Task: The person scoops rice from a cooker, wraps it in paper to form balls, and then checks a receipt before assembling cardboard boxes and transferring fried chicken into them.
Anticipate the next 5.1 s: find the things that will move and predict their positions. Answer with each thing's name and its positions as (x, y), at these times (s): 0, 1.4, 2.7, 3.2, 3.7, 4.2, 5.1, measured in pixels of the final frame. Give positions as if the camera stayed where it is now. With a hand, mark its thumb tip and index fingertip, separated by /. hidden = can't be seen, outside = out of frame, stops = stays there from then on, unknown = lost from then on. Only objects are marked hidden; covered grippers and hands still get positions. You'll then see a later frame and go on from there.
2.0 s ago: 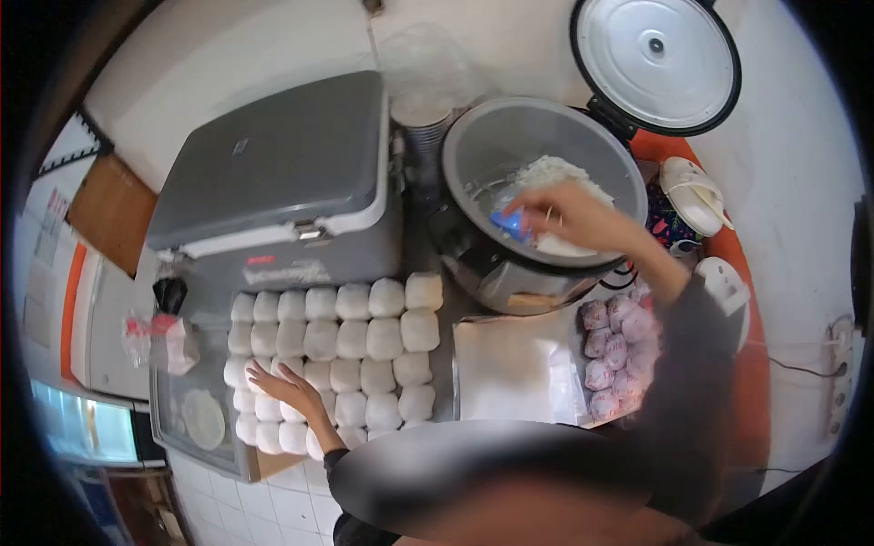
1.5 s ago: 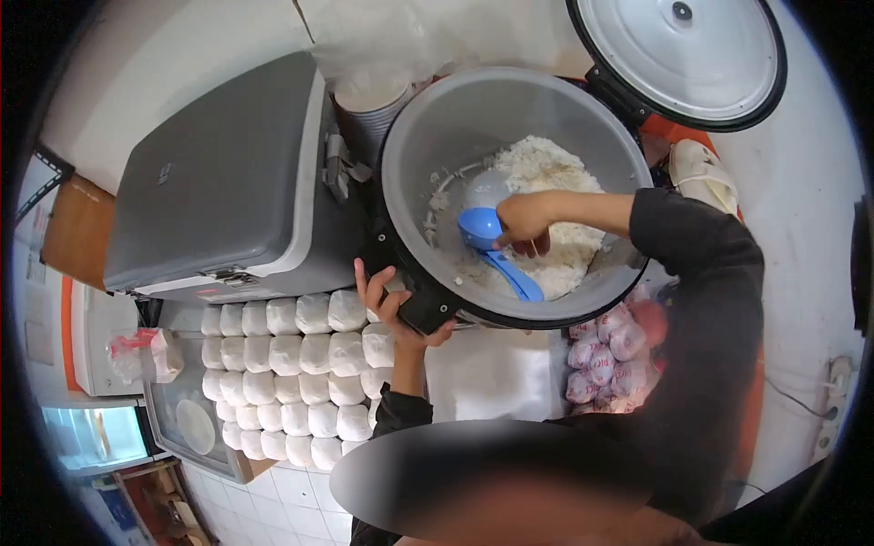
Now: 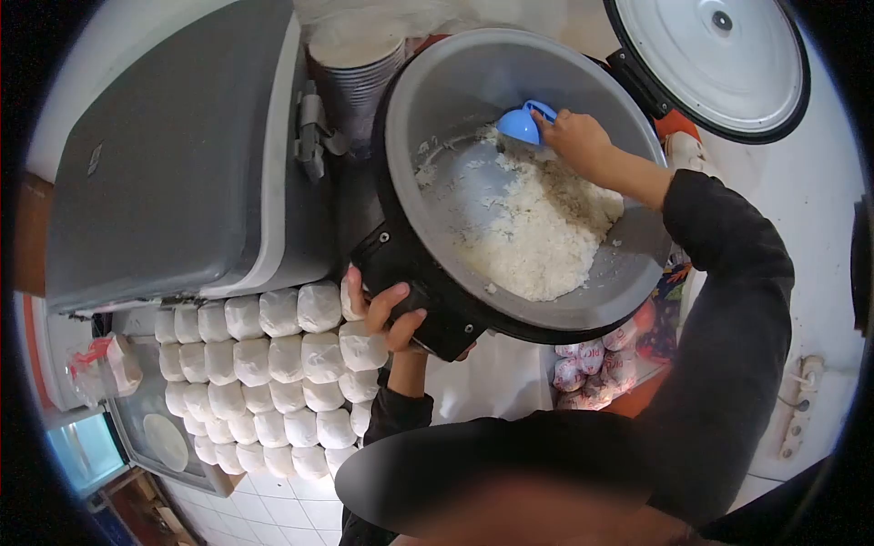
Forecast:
blue plastic rice scoop: (522, 126) hidden (482, 161) (475, 257) (495, 266) (474, 253) (582, 375)
left hand: (469, 316)/(417, 308) (466, 355)/(421, 307) (470, 331)/(407, 309) (463, 325)/(399, 310) (459, 323)/(405, 301) (468, 330)/(404, 298) (475, 407)/(446, 354)
right hand: (558, 133)/(539, 109) (556, 161)/(536, 152) (534, 158)/(500, 146) (538, 231)/(488, 228) (563, 267)/(518, 248) (548, 283)/(496, 247) (603, 457)/(590, 409)

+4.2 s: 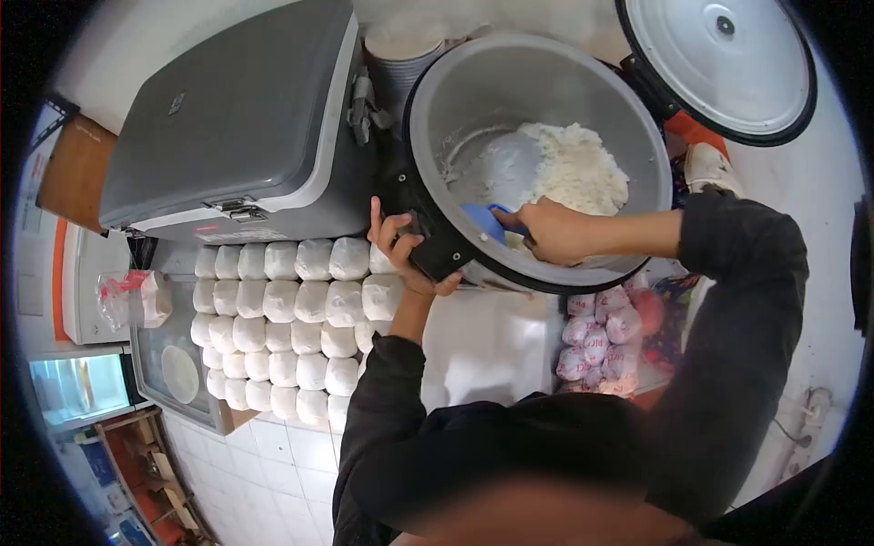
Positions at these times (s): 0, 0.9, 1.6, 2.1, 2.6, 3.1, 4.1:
blue plastic rice scoop: (486, 221) (570, 342) (488, 355) (558, 229) (558, 229) (558, 229) hidden
left hand: (463, 268)/(414, 233) (470, 363)/(450, 304) (457, 392)/(458, 336) (501, 415)/(504, 411) (528, 419)/(542, 404) (533, 419)/(546, 405) (528, 420)/(535, 404)
right hand: (542, 245)/(501, 211) (576, 420)/(570, 370) (526, 375)/(496, 365) (586, 232)/(576, 199) (552, 406)/(551, 404) (542, 414)/(543, 408) (537, 416)/(539, 411)

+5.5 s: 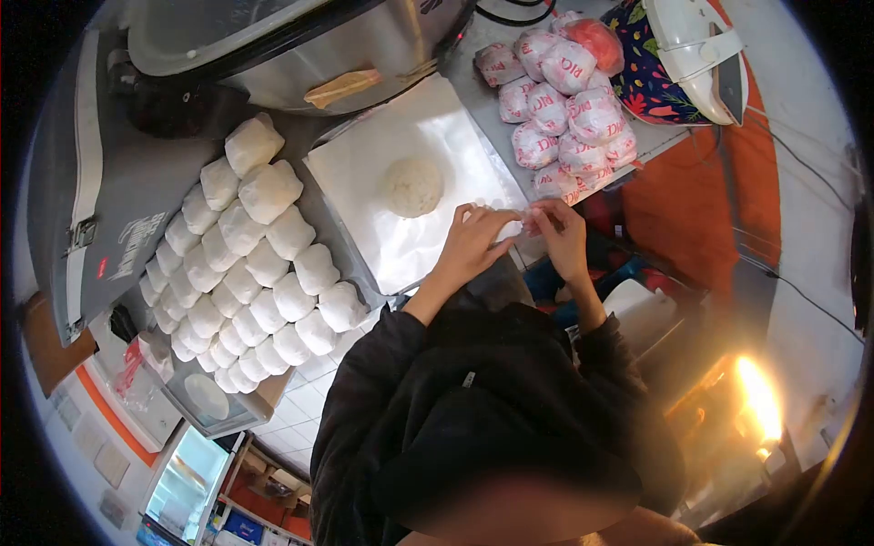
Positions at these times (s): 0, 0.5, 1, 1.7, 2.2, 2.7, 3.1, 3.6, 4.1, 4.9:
left hand: (512, 237)/(517, 215) (515, 235)/(526, 215) (511, 233)/(509, 202) (470, 237)/(458, 207) (473, 247)/(456, 224) (377, 173)/(348, 136) (390, 173)/(402, 118) (398, 187)/(404, 126) (406, 204)/(402, 147) (375, 202)/(352, 150)
right hand: (533, 209)/(530, 205) (536, 225)/(536, 219) (528, 229)/(532, 221) (486, 235)/(483, 227) (525, 203)/(530, 191) (429, 124)/(436, 116) (466, 130)/(472, 118) (492, 215)/(477, 201) (449, 180)/(431, 163) (446, 155)/(453, 146)

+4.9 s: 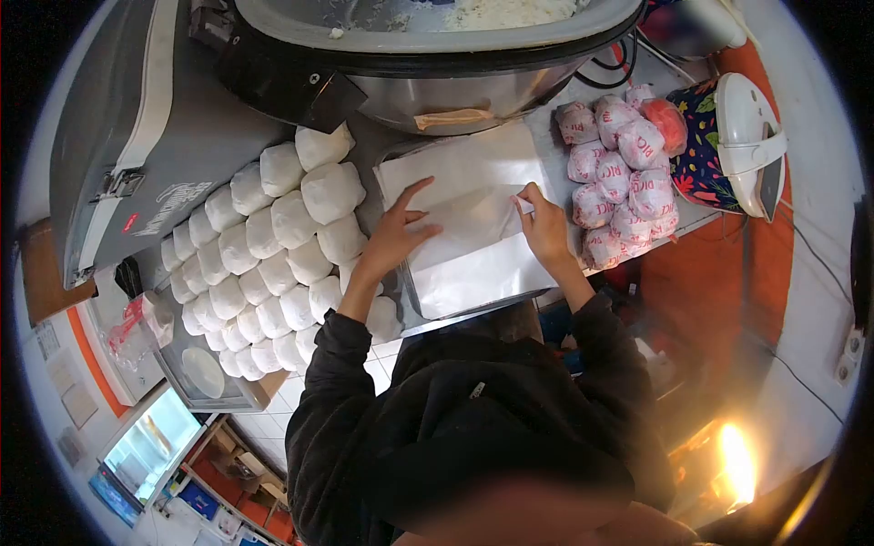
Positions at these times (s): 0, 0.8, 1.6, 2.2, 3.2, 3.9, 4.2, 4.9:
rice portion with white paper wrapper: (467, 222) (474, 224) (475, 225) (480, 237) (358, 333) (270, 343) (260, 337) (273, 265)
left hand: (444, 231)/(431, 174) (442, 238)/(447, 201) (454, 224)/(432, 193) (458, 207)/(441, 190) (330, 340)/(312, 290) (263, 365)/(214, 335) (230, 366)/(210, 361) (286, 371)/(295, 343)
right hand: (516, 200)/(524, 194) (507, 218)/(502, 208) (506, 211)/(495, 193) (514, 237)/(505, 217) (359, 364)/(343, 324) (256, 313)/(251, 293) (244, 330)/(248, 314) (249, 270)/(262, 257)

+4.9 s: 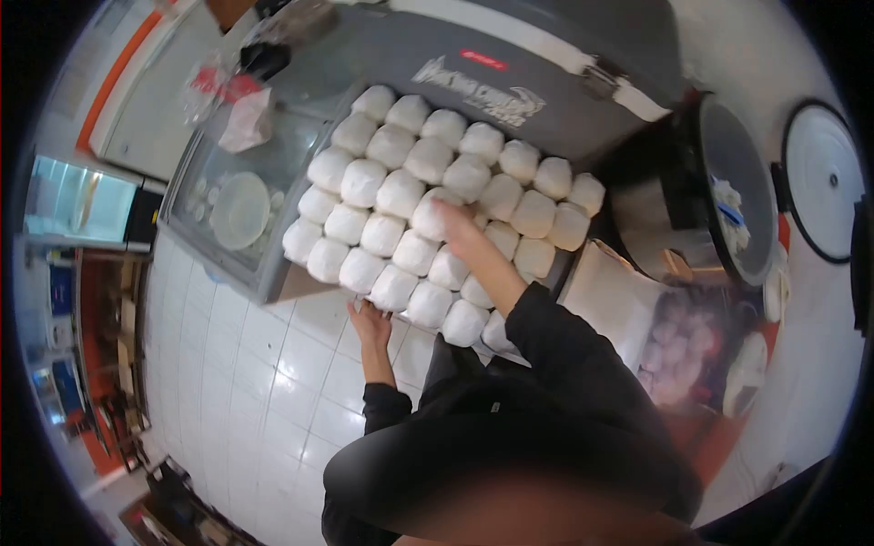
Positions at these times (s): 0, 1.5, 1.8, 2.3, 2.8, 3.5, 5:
blue plastic rice scoop: (729, 213) (742, 185) (737, 187) (706, 205) (678, 176) (719, 206) (631, 319)
left hand: (345, 297)/(370, 283) (697, 229)/(691, 184) (678, 206)/(659, 188) (688, 205)/(671, 192) (663, 190)/(650, 187) (693, 225)/(692, 183) (584, 337)/(611, 282)
right hand: (430, 197)/(438, 200) (758, 181)/(758, 173) (751, 206)/(742, 183) (728, 223)/(712, 201) (696, 206)/(683, 178) (736, 242)/(724, 205) (627, 348)/(631, 324)

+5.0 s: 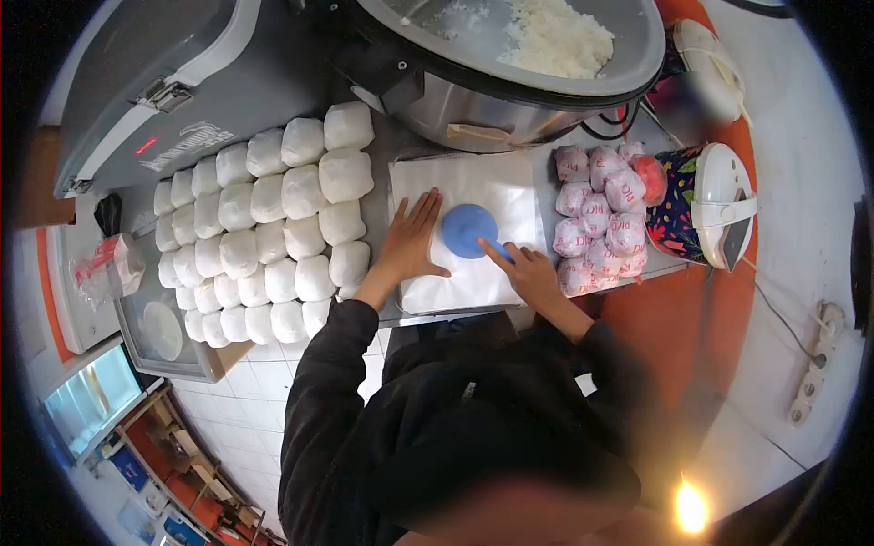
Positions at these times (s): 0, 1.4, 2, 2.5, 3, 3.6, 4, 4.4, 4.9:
blue plastic rice scoop: (470, 231) (470, 9) stops
left hand: (446, 269)/(439, 193) (467, 183)/(463, 179) (475, 203)/(473, 187) (487, 228)/(511, 209) (492, 250)/(516, 225) (465, 248)/(455, 226) (444, 228)/(435, 212) (437, 233)/(442, 225) (436, 222)/(443, 203)
right hand: (511, 254)/(487, 230) (528, 167)/(529, 161) (523, 197)/(520, 180) (527, 243)/(527, 232) (508, 309)/(505, 284) (513, 227)/(520, 221) (503, 223)/(512, 213) (499, 234)/(498, 223) (507, 228)/(499, 213)

